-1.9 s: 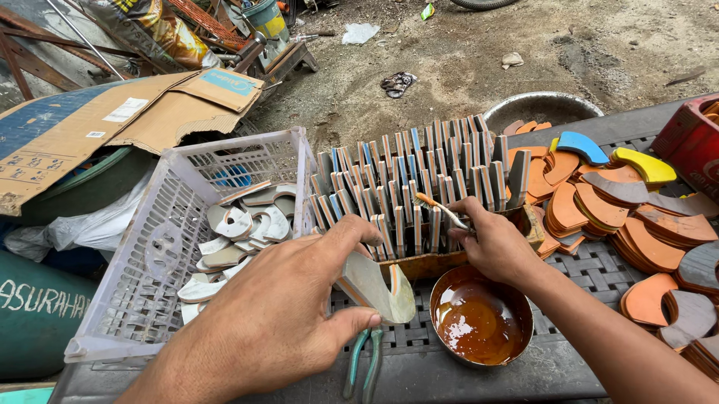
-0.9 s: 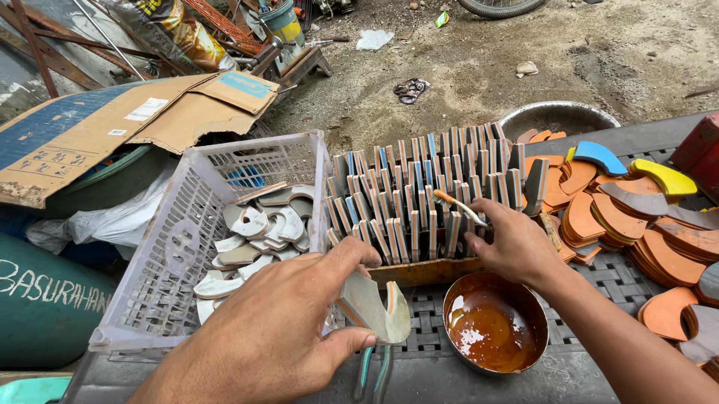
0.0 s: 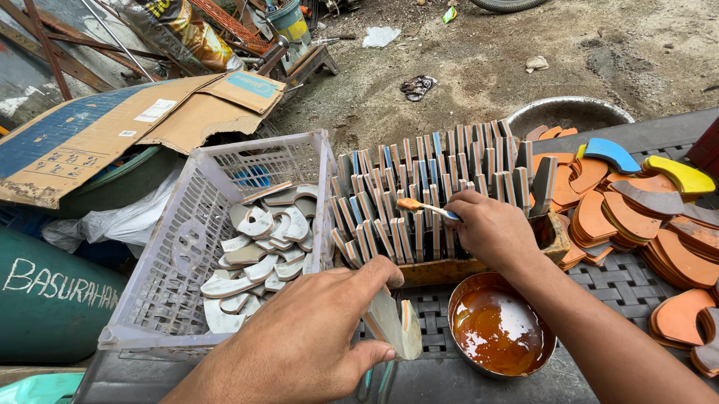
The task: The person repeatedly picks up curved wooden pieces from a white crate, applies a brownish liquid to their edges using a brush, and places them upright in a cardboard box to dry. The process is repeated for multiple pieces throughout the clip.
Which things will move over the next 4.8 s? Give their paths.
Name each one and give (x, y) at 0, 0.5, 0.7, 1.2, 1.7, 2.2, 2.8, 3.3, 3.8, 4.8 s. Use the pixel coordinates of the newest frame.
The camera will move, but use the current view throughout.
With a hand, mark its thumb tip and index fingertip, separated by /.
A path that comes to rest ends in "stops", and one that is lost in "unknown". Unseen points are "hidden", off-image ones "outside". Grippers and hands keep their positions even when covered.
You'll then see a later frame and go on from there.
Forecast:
glue-coated toothbrush: (434, 210) (452, 188) (461, 194) (442, 217) (445, 195) (431, 210) (464, 200) (490, 198) (583, 188) (602, 199)
curved grey piece with orange-striped edge: (391, 325) (395, 312) (401, 288) (390, 315) (402, 375) (396, 375) (397, 349) (451, 233) (456, 221) (456, 232)
left hand: (384, 359)/(389, 287) (389, 346)/(392, 273) (398, 318)/(396, 250) (381, 349)/(381, 276) (378, 379)/(381, 342) (389, 379)/(390, 355) (397, 372)/(391, 319) (451, 248)/(440, 198) (463, 230)/(456, 187) (458, 225)/(455, 191)
right hand: (456, 222)/(451, 212) (461, 209)/(463, 199) (466, 215)/(467, 202) (458, 235)/(462, 213) (445, 229)/(456, 208) (439, 234)/(447, 217) (467, 227)/(467, 208) (490, 221)/(493, 213) (564, 218)/(565, 212) (584, 229)/(586, 220)

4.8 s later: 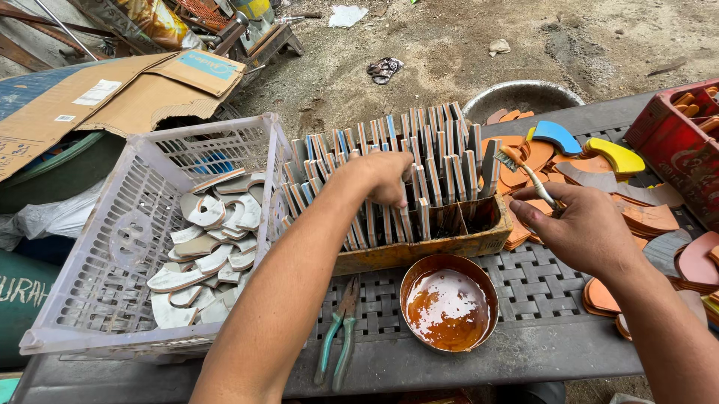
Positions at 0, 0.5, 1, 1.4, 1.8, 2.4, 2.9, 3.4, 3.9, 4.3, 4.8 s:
glue-coated toothbrush: (535, 180) (531, 182) (522, 187) (520, 188) (522, 193) (525, 194) (527, 197) (549, 196) (547, 230) (454, 287) (454, 288)
curved grey and white piece with orange-striped edge: hidden hidden hidden hidden hidden hidden hidden hidden (193, 215) (171, 235) (358, 309)
left hand: (405, 209)/(404, 174) (402, 207)/(401, 193) (388, 209)/(396, 192) (392, 224)/(396, 213) (387, 216)/(407, 176) (397, 219)/(390, 200) (391, 229)/(389, 189) (174, 237)/(175, 226) (180, 226)/(190, 211) (200, 280)/(201, 239) (342, 338)/(362, 336)
right hand: (518, 209)/(522, 201) (513, 209)/(522, 204) (505, 212)/(514, 208) (505, 215)/(514, 212) (506, 219)/(514, 215) (510, 224)/(519, 221) (516, 228)/(525, 222) (538, 231)/(541, 227) (536, 253)/(547, 249) (468, 303)/(469, 287) (475, 308)/(472, 303)

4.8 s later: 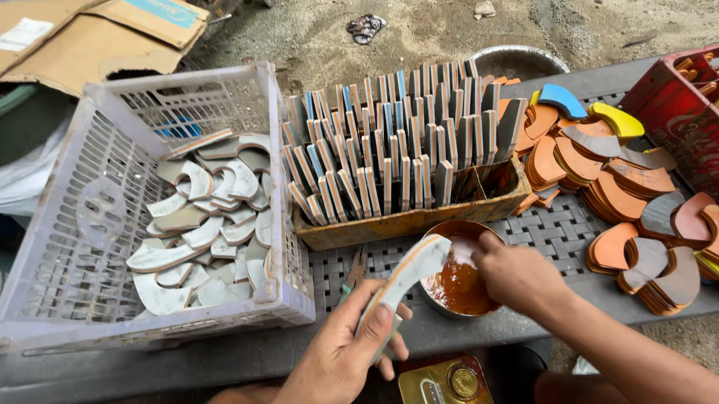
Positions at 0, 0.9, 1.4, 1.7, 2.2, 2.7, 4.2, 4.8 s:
glue-coated toothbrush: (472, 254) (455, 306) (510, 268) (512, 231) (412, 272) (426, 240) (420, 249) (436, 266)
curved grey and white piece with orange-striped edge: (400, 281) (366, 266) (362, 259) (392, 264) (390, 261) (383, 257) (380, 266) (394, 270)
left hand: (391, 314)/(403, 309) (376, 308)/(373, 293) (361, 299)/(365, 282) (391, 288)/(397, 279) (403, 298)/(398, 280) (398, 295)/(393, 285) (394, 297)/(390, 276) (402, 309)/(401, 287)
right hand: (495, 272)/(490, 267) (477, 328)/(476, 316) (534, 313)/(524, 309) (512, 278)/(505, 254) (449, 289)/(435, 262) (449, 262)/(448, 240) (455, 279)/(441, 250) (482, 288)/(451, 258)

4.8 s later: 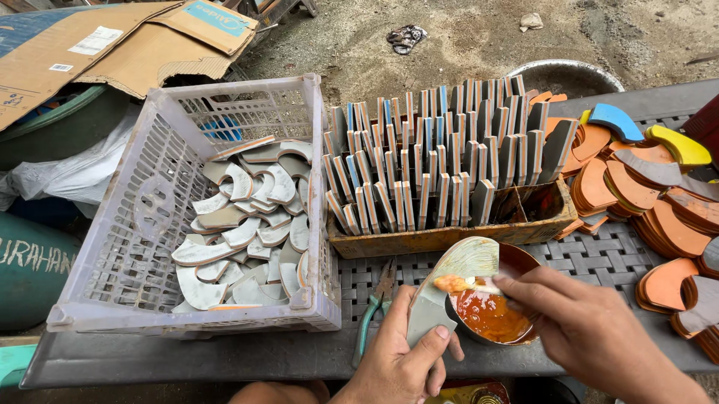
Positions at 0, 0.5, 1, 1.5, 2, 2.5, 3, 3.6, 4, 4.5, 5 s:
glue-coated toothbrush: (481, 287) (468, 298) (496, 302) (491, 279) (444, 280) (564, 215) (487, 306) (536, 261) (532, 287) (486, 306) (487, 307)
curved grey and white piece with orange-striped edge: (438, 287) (439, 284) (429, 277) (423, 269) (415, 269) (424, 274) (453, 289) (469, 307) (472, 322) (448, 288) (441, 282)
left hand: (445, 328)/(443, 305) (443, 327)/(443, 302) (434, 318)/(433, 292) (430, 310)/(425, 292) (430, 308)/(423, 285) (429, 320)/(422, 287) (426, 333)/(422, 293) (418, 348)/(429, 310) (410, 357)/(433, 320) (412, 331)/(415, 292) (411, 320)/(402, 283)
right hand: (529, 315)/(497, 280) (541, 322)/(500, 287) (548, 329)/(514, 293) (522, 307)/(511, 277) (480, 314)/(466, 274) (564, 245)/(572, 216) (523, 323)/(511, 300) (571, 288)/(567, 270) (562, 299)/(555, 278) (526, 328)/(517, 303) (511, 331)/(503, 310)

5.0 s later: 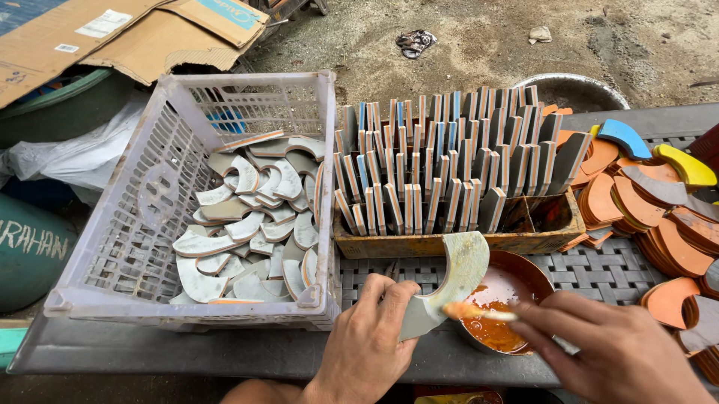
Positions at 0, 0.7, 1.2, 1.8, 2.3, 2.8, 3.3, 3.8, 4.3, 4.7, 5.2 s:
glue-coated toothbrush: (494, 315) (490, 333) (512, 307) (554, 279) (533, 295) (491, 319) (512, 336) (497, 274) (517, 290) (514, 289) (512, 297)
curved grey and white piece with orange-striped edge: (452, 287) (452, 292) (446, 282) (447, 282) (442, 283) (441, 285) (439, 279) (437, 275) (445, 280) stops
left hand: (419, 324)/(412, 286) (415, 329)/(412, 290) (412, 324)/(405, 285) (416, 324)/(404, 283) (411, 326)/(401, 283) (407, 323)/(401, 284) (404, 324)/(397, 280) (409, 325)/(399, 281) (414, 327)/(405, 286) stops
right hand: (518, 341)/(511, 319) (518, 351)/(509, 328) (540, 335)/(533, 307) (526, 319)/(520, 317) (525, 328)/(515, 352) (524, 350)/(517, 320) (546, 372)/(539, 356) (506, 308)/(511, 281) (538, 308)/(541, 286) (538, 318)/(533, 314) (542, 325)/(537, 315)

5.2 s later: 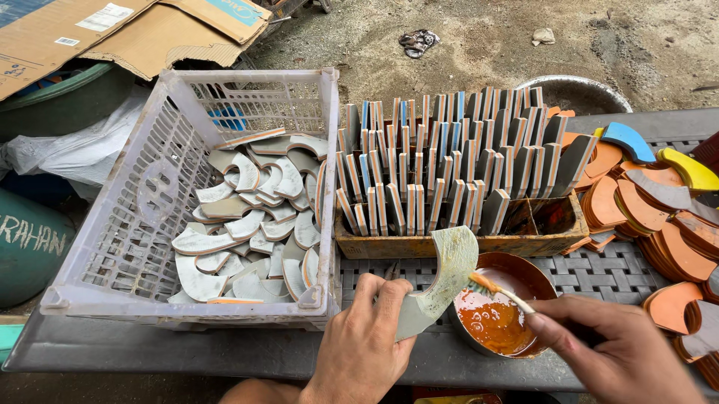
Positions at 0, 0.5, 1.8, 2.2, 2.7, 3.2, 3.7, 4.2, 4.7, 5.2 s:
glue-coated toothbrush: (512, 297) (671, 347) (629, 360) (592, 334) (512, 319) (520, 351) (552, 338) (537, 297) (517, 325) (483, 348)
curved grey and white piece with orange-striped edge: (445, 285) (433, 289) (500, 390) (424, 375) (434, 333) (442, 323) (446, 311) (451, 303) (451, 304) (443, 300)
left hand: (412, 327)/(403, 289) (405, 337)/(398, 285) (455, 396)/(458, 368) (388, 403)/(398, 350) (386, 382)/(394, 324) (397, 364)/(398, 314) (403, 355)/(401, 306) (419, 348)/(412, 305) (415, 348)/(409, 305) (417, 351)/(406, 302)
right hand: (543, 327)/(537, 316) outside/(662, 403) (647, 389)/(644, 373) (614, 362)/(611, 348) (528, 327)/(520, 320) (550, 370)/(545, 355) (593, 366)/(585, 358) (541, 337)/(540, 311) (535, 347)/(533, 318) (516, 366)/(513, 341)

